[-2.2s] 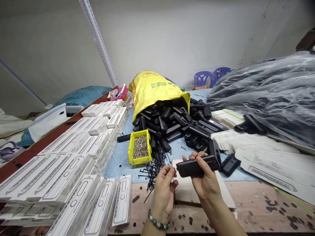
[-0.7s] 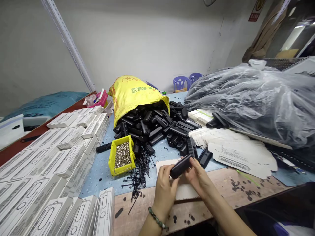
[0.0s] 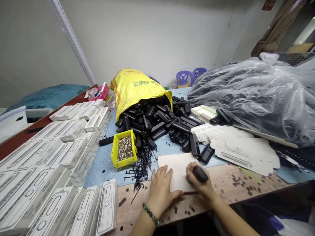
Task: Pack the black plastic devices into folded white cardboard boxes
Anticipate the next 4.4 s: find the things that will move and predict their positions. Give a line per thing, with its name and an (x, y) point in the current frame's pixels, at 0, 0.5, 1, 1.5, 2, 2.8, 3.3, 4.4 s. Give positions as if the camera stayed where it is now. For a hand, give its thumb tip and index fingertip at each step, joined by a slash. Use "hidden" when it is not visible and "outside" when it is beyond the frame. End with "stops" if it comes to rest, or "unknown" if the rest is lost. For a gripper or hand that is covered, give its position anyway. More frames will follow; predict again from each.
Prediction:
black plastic device: (198, 174) (200, 169) (178, 163) (175, 167) (175, 167) (175, 167) (175, 167) hidden
white cardboard box: (240, 153) (240, 153) (237, 154) (200, 156) (183, 188) (171, 188) (162, 209) (134, 179)
left hand: (183, 195)/(174, 172) (189, 182)/(187, 169) (172, 170)/(169, 157) (198, 167)/(193, 152) (197, 205)/(194, 176) (168, 190)/(165, 172) (159, 198)/(150, 173) (141, 178)/(136, 176)
right hand: (190, 171)/(195, 173) (200, 157)/(197, 159) (236, 153)/(236, 147) (209, 151)/(202, 148) (192, 187)/(183, 181) (174, 180)/(167, 174) (170, 185)/(163, 179) (148, 164)/(148, 163)

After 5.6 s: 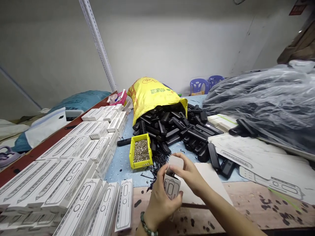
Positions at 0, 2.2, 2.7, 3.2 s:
bunch of white packed boxes: (96, 208) hidden hidden (44, 150)

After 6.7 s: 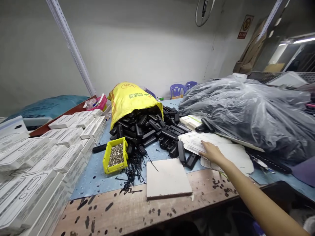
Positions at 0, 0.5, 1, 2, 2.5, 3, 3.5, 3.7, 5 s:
white cardboard box: (204, 146) (194, 144) (193, 162) (127, 197) (122, 194) (114, 197) stops
black plastic device: hidden hidden hidden hidden hidden (170, 145) (165, 155) (165, 163) (164, 165)
right hand: (201, 152)/(201, 143) (195, 144)/(189, 146) (195, 173)/(187, 165) (138, 197)/(132, 193) (161, 153)/(157, 149) (173, 145)/(165, 140) (162, 156)/(162, 148) (160, 159)/(163, 159) (160, 163)/(164, 164)

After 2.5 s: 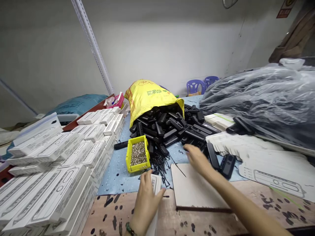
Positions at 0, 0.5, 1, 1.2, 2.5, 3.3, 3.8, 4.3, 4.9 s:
white cardboard box: (154, 200) (146, 202) (146, 202) (146, 202) (146, 202) (158, 178) (157, 171) (161, 177) (172, 161)
black plastic device: hidden (195, 145) (195, 157) (197, 167) (199, 169) (194, 158) (170, 153) (165, 175) hidden
thin black plastic stick: (179, 168) (179, 168) (179, 168) (179, 168) (179, 168) (179, 168) (179, 168) (179, 161) (178, 148)
left hand: (161, 187)/(153, 172) (145, 150)/(144, 151) (141, 155)/(143, 151) (156, 167)/(154, 164) (148, 156)/(149, 153) (159, 188)/(155, 171) (164, 181)/(158, 167) (159, 189)/(162, 168) (177, 178)/(172, 158)
right hand: (188, 154)/(181, 149) (199, 145)/(189, 140) (193, 158)/(191, 149) (192, 162)/(194, 162) (194, 167)/(199, 168) (197, 144)/(197, 145) (162, 157)/(164, 149) unknown

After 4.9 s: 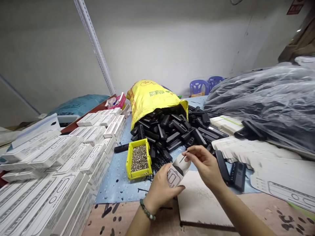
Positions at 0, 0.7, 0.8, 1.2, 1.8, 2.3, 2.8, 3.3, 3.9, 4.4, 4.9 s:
white cardboard box: (177, 172) (163, 192) (161, 195) (136, 190) (103, 216) stops
white cardboard box: (286, 186) (286, 186) (286, 186) (286, 186) (307, 184) (211, 193) (194, 187) (196, 197) (187, 197) (183, 187) (148, 216)
black plastic device: (222, 166) (222, 166) (222, 166) (222, 166) (222, 166) (222, 166) (222, 166) (222, 166) (222, 166) (222, 166) (215, 160)
left hand: (182, 189)/(176, 166) (163, 194)/(162, 178) (161, 195)/(159, 179) (140, 190)/(133, 179) (173, 187)/(169, 176) (217, 217)/(200, 178) (190, 204)/(182, 172) (198, 212)/(196, 182) (189, 202)/(187, 186) (189, 199)/(163, 168) (147, 172)/(144, 163)
right hand: (189, 153)/(189, 150) (166, 184)/(160, 177) (167, 187)/(161, 182) (207, 180)/(197, 169) (279, 165)/(275, 165) (224, 197)/(214, 162) (204, 182)/(196, 188) (201, 184)/(192, 171) (198, 200)/(192, 197) (203, 168)/(201, 164) (215, 162)/(213, 151)

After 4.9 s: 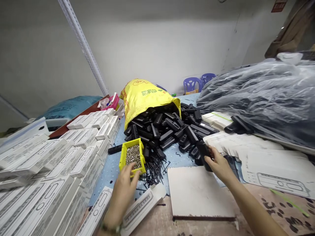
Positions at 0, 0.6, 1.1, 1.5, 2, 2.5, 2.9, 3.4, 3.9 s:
black plastic device: (205, 155) (199, 170) (183, 169) (186, 172) (191, 172) (192, 180) (196, 180) (201, 181) (203, 185)
left hand: (139, 171)/(137, 163) (134, 154)/(136, 152) (156, 178)/(154, 177) (159, 179)/(158, 179) (163, 185)/(161, 186) (169, 187)/(168, 188) (169, 184)/(169, 186) (172, 187)/(172, 189) (178, 195)/(178, 198)
right hand: (205, 156)/(204, 146) (199, 171)/(200, 162) (186, 157)/(187, 154) (183, 165)/(188, 159) (195, 177)/(196, 168) (191, 169)/(195, 168) (195, 171)/(199, 171) (203, 172)/(206, 172) (200, 180)/(205, 179)

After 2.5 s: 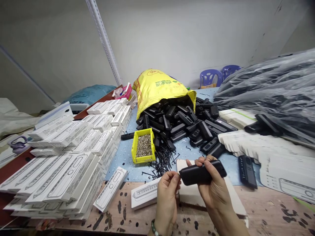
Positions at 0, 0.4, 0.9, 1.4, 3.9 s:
black plastic device: (203, 172) (207, 173) (212, 175) (214, 179) (212, 167)
left hand: (180, 174)/(178, 176) (180, 171)/(178, 174) (183, 174)/(182, 177) (188, 183)/(188, 185) unknown
right hand: (205, 161)/(208, 161) (210, 162)/(214, 164) (219, 165)/(221, 166) (216, 172)/(220, 172) unknown

